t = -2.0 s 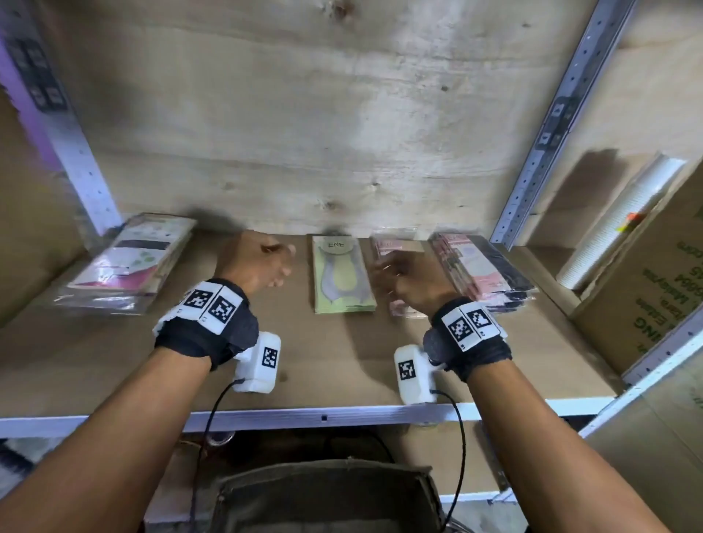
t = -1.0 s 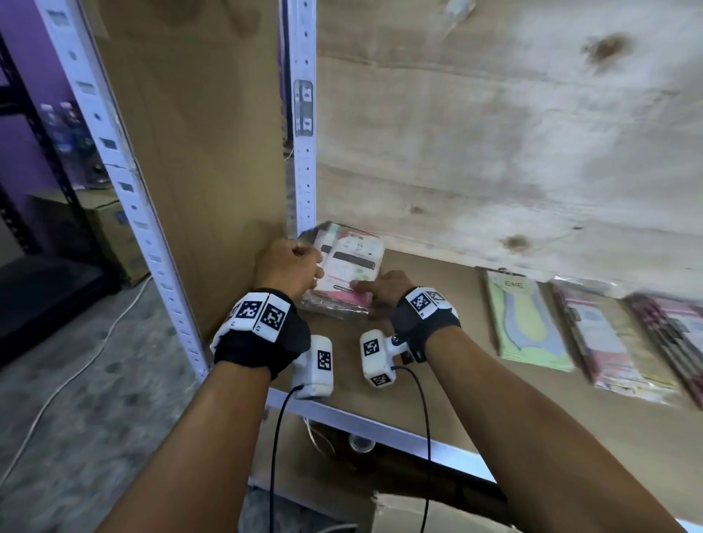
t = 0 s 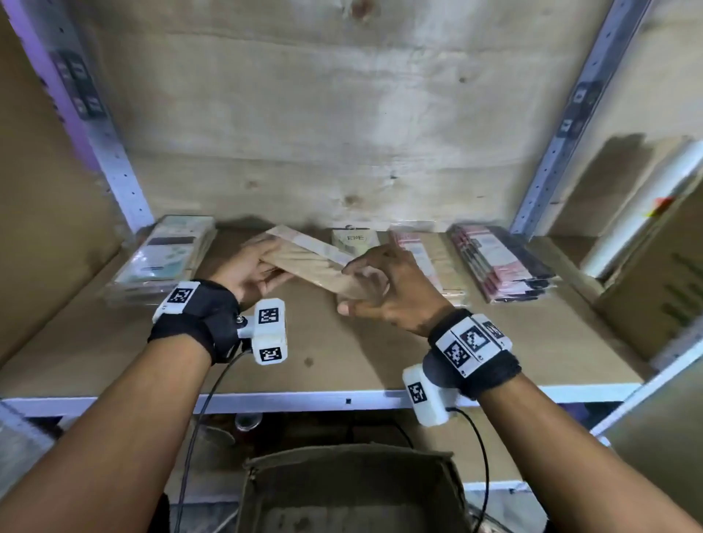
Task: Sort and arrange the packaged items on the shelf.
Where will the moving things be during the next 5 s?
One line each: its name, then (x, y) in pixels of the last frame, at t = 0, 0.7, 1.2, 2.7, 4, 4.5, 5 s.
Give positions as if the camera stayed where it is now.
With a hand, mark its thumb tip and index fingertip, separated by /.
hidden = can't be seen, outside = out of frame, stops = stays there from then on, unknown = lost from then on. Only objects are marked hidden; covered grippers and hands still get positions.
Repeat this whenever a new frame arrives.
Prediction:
pink-label beige stocking packet: (315, 264) (349, 308) (352, 254) (338, 320) (388, 263) (424, 246) (435, 256)
left hand: (283, 241)/(288, 244) (296, 278)/(293, 291) (312, 276)/(319, 269) (277, 247)/(271, 283) (337, 237)/(346, 267) (410, 269)/(399, 260) (422, 276)/(409, 267)
right hand: (341, 310)/(346, 276) (401, 313)/(399, 300) (402, 272)/(397, 279) (384, 313)/(381, 307) (424, 276)/(425, 274) (441, 270)/(442, 258) (460, 276)/(467, 267)

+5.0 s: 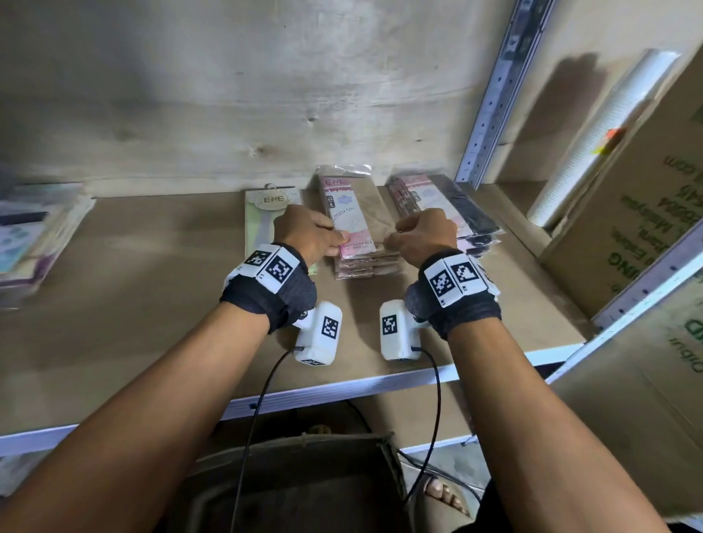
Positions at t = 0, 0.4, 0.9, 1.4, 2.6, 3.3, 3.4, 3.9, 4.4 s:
pink-label beige stocking packet: (357, 215) (358, 218) (340, 215) stops
blue-label fishnet stocking packet: (20, 233) (20, 233) (20, 233) (20, 233) (130, 222) (232, 219) (247, 213) (276, 242) (270, 294)
left hand: (349, 240)/(335, 230) (351, 240)/(333, 232) (247, 212)/(245, 216) outside (9, 185)/(92, 235) (160, 224)/(167, 225) (194, 241)/(204, 237) (230, 220)/(231, 242) (182, 203)/(189, 227)
right hand: (391, 237)/(401, 225) (390, 241)/(403, 229) (357, 223)/(353, 220) (165, 259)/(160, 260) (162, 235)/(163, 224) (307, 233)/(301, 226) (296, 229)/(300, 233) (301, 243)/(301, 237) (314, 287)/(303, 272)

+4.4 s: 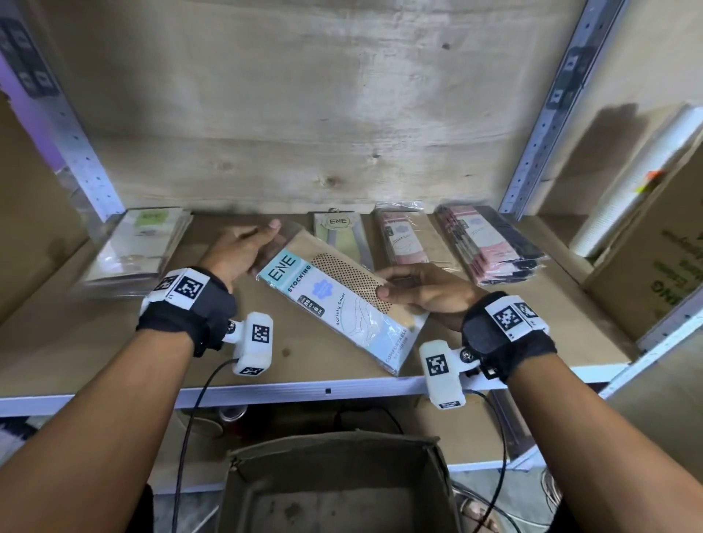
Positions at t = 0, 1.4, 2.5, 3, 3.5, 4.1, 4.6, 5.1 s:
blue-label fishnet stocking packet: (342, 299) (316, 256) (245, 252) (243, 251) (254, 245) stops
green packet of beige foot socks: (138, 243) (138, 243) (138, 243) (138, 243) (138, 243) (123, 239) (180, 247) (243, 240)
left hand: (281, 220)/(283, 240) (309, 283)/(310, 274) (239, 284)/(237, 272) (247, 271)/(238, 268) (143, 234)/(143, 236) (94, 239)/(95, 243) (147, 219)/(143, 235) (220, 222)/(226, 225)
right hand: (382, 294)/(371, 282) (352, 275)/(347, 263) (274, 279)/(288, 266) (279, 275)/(292, 266) (226, 249)/(227, 250) (145, 264)/(158, 267) (215, 252)/(217, 246) (268, 293)/(268, 263)

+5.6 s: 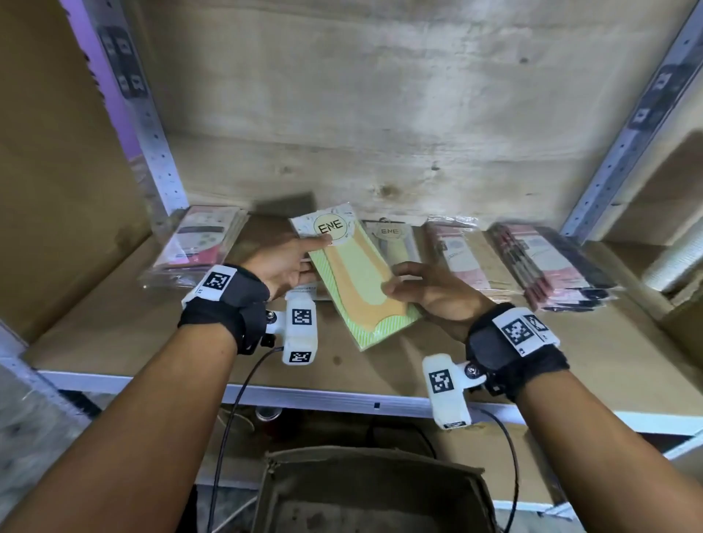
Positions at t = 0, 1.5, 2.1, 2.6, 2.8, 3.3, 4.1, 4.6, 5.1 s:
green packet of beige foot socks: (355, 276) (383, 242) (396, 247) (396, 257) stops
pink-label beige stocking packet: (198, 236) (198, 236) (198, 236) (198, 236) (198, 236) (198, 236) (199, 236) (239, 243) (326, 231)
left hand: (333, 242)/(336, 244) (370, 268)/(362, 258) (386, 270)/(369, 260) (384, 272)/(372, 272) (385, 271)/(373, 271) (255, 231)/(254, 233) (173, 248)/(175, 235) (198, 262)/(209, 240) (300, 210)/(299, 216)
right hand: (383, 290)/(384, 279) (399, 265)/(406, 251) (413, 273)/(429, 254) (416, 282)/(427, 267) (416, 282)/(428, 267) (359, 280)/(356, 280) (211, 257)/(225, 255) (264, 236)/(264, 230) (386, 190)/(384, 206)

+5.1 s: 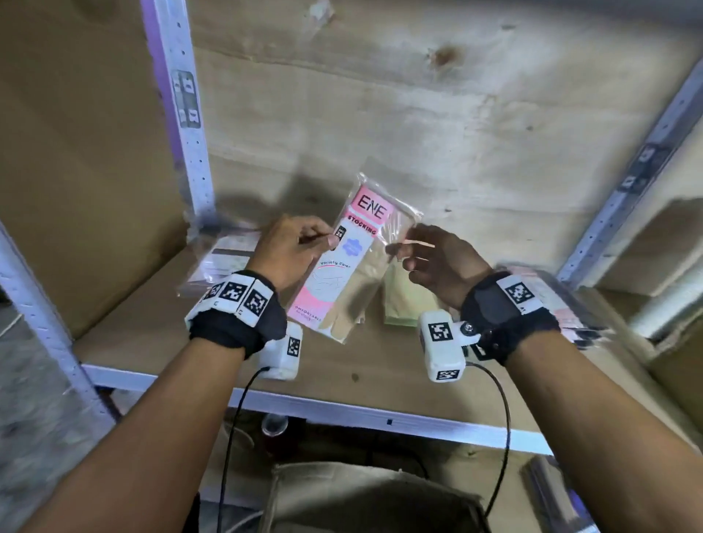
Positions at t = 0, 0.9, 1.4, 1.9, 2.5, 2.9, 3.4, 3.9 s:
pink-label beige stocking packet: (354, 259) (393, 327) (411, 339) (401, 334) (405, 299) (408, 285) (369, 268) (390, 263)
left hand: (335, 240)/(333, 244) (357, 245)/(349, 243) (370, 251)/(356, 280) (358, 253)/(337, 282) (361, 241)/(357, 269) (393, 306)/(388, 306) (346, 280)/(342, 274) (370, 273)/(367, 271)
right hand: (411, 229)/(409, 242) (426, 332)/(417, 313) (443, 340)/(435, 327) (438, 335)/(436, 330) (434, 308)/(432, 300) (425, 302)/(435, 294) (387, 293)/(392, 285) (412, 285)/(420, 277)

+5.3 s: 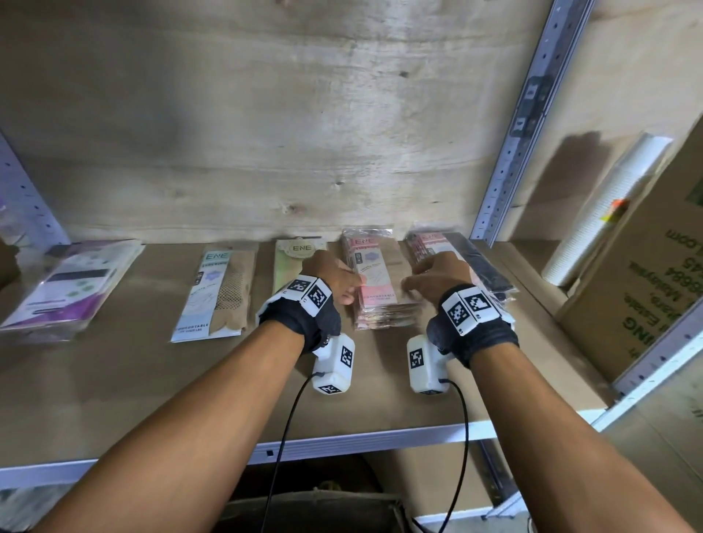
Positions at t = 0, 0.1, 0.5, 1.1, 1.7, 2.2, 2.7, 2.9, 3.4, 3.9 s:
purple-label stocking packet: (71, 285) (71, 285) (71, 285) (71, 285) (84, 293) (154, 256) (239, 257) (262, 274) (278, 331) (286, 338)
left hand: (363, 279)/(357, 281) (356, 270)/(346, 272) (199, 247)/(212, 264) outside/(0, 290) (24, 324)/(24, 321) (101, 275)/(85, 233) (201, 246)/(202, 256) (224, 259)/(232, 263) (202, 241)/(208, 246) (191, 249)/(176, 292)
right hand: (405, 283)/(414, 273) (403, 273)/(412, 264) (298, 285)/(300, 284) (114, 292)/(100, 296) (106, 318)/(107, 304) (170, 253)/(160, 253) (267, 238)/(259, 247) (268, 302)/(272, 301) (295, 339)/(294, 337) (309, 336)/(314, 336)

